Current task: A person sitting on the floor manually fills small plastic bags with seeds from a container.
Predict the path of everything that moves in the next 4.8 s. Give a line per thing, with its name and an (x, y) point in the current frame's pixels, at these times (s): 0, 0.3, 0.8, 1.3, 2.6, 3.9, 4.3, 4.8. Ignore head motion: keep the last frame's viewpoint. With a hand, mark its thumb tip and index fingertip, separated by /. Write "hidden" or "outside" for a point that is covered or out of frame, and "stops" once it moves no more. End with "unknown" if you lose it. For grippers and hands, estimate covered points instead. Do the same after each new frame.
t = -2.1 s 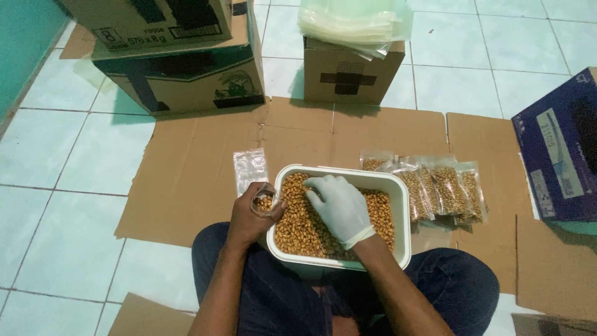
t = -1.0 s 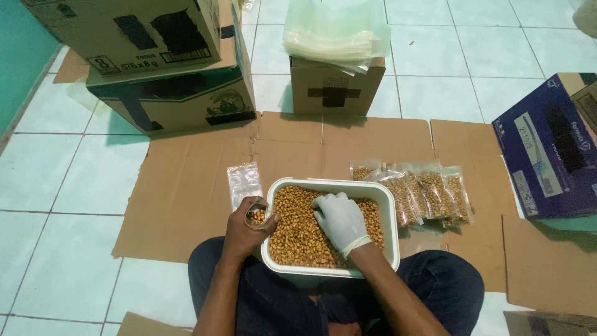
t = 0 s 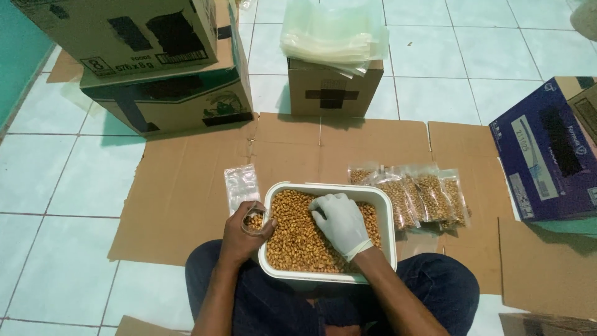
right hand: (314, 213)/(316, 212) (310, 212)/(309, 210) (264, 218)/(264, 214) (289, 206)/(289, 203) (318, 216)/(322, 213) (254, 221)/(258, 218) (284, 206)/(283, 204) (317, 216)/(319, 209)

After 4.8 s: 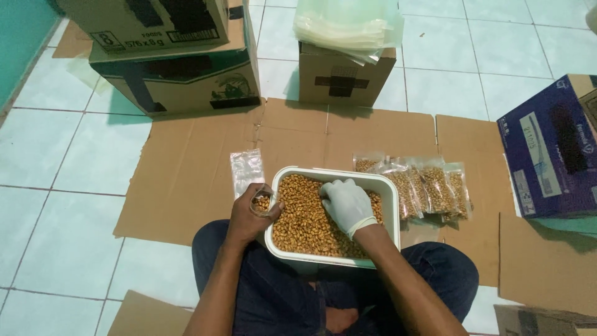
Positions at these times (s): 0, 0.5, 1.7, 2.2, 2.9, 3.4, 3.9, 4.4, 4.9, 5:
right hand: (324, 202)/(327, 196) (322, 202)/(326, 201) (276, 191)/(276, 185) (316, 205)/(319, 198) (300, 196)/(300, 193) (270, 199)/(275, 192) (344, 203)/(344, 197) (339, 207)/(340, 204) (292, 197)/(287, 194) (279, 197)/(276, 195)

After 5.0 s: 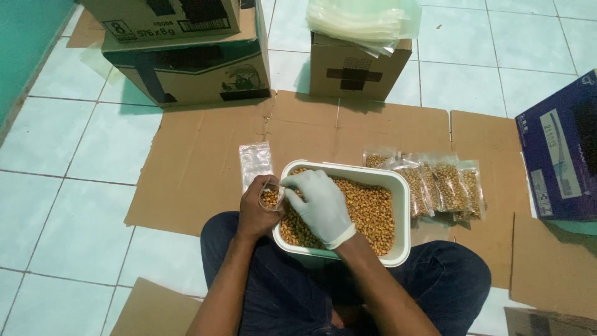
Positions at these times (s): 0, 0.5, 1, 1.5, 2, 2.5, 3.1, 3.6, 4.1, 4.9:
right hand: (287, 189)/(284, 187) (315, 182)/(315, 176) (341, 198)/(343, 191) (340, 192)/(339, 191) (297, 193)/(296, 189) (309, 183)/(306, 177) (351, 201)/(352, 194) (349, 201)/(349, 196) (330, 192)/(328, 186) (349, 183)/(346, 178)

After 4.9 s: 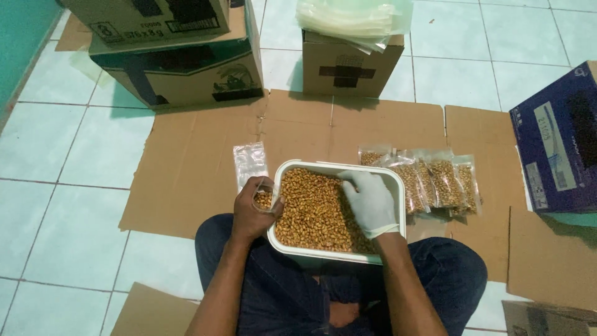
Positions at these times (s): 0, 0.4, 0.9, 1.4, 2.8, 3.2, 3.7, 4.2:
small clear plastic bag of seeds: (263, 198) (263, 198) (263, 199) (264, 199) (248, 201) (250, 199) (255, 196) (261, 198)
left hand: (283, 198)/(271, 184) (284, 197)/(270, 183) (282, 196)/(270, 183) (282, 201)/(271, 184) (224, 178)/(246, 162) (263, 190)/(252, 172) (274, 195)/(265, 177) (283, 199)/(269, 181)
right hand: (343, 184)/(341, 178) (341, 198)/(339, 193) (339, 191)/(337, 189) (290, 188)/(288, 182) (340, 201)/(341, 198) (341, 200)/(342, 199) (338, 204)/(337, 200) (329, 192)/(324, 187)

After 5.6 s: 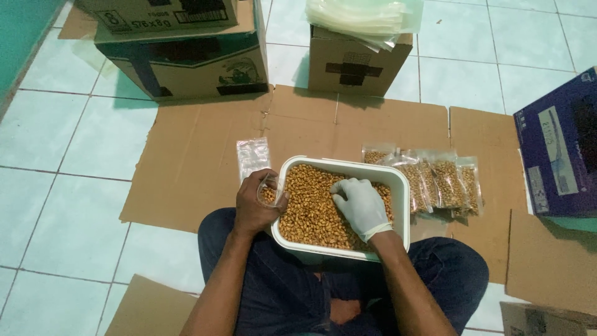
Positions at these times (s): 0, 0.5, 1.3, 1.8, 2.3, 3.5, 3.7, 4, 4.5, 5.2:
right hand: (335, 198)/(336, 194) (329, 185)/(327, 180) (330, 176)/(323, 168) (339, 203)/(340, 197) (341, 191)/(340, 187) (338, 196)/(339, 183) (330, 203)/(330, 189) (334, 195)/(334, 191) (331, 184)/(329, 180) (296, 179)/(292, 173)

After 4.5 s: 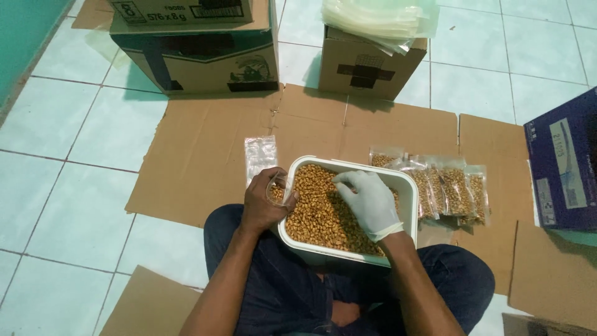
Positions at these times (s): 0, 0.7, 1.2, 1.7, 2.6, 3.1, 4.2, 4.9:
right hand: (338, 185)/(337, 181) (305, 179)/(300, 173) (342, 205)/(343, 191) (346, 199)/(347, 197) (323, 188)/(321, 180) (285, 191)/(287, 186) (349, 195)/(347, 194) (283, 187)/(286, 184)

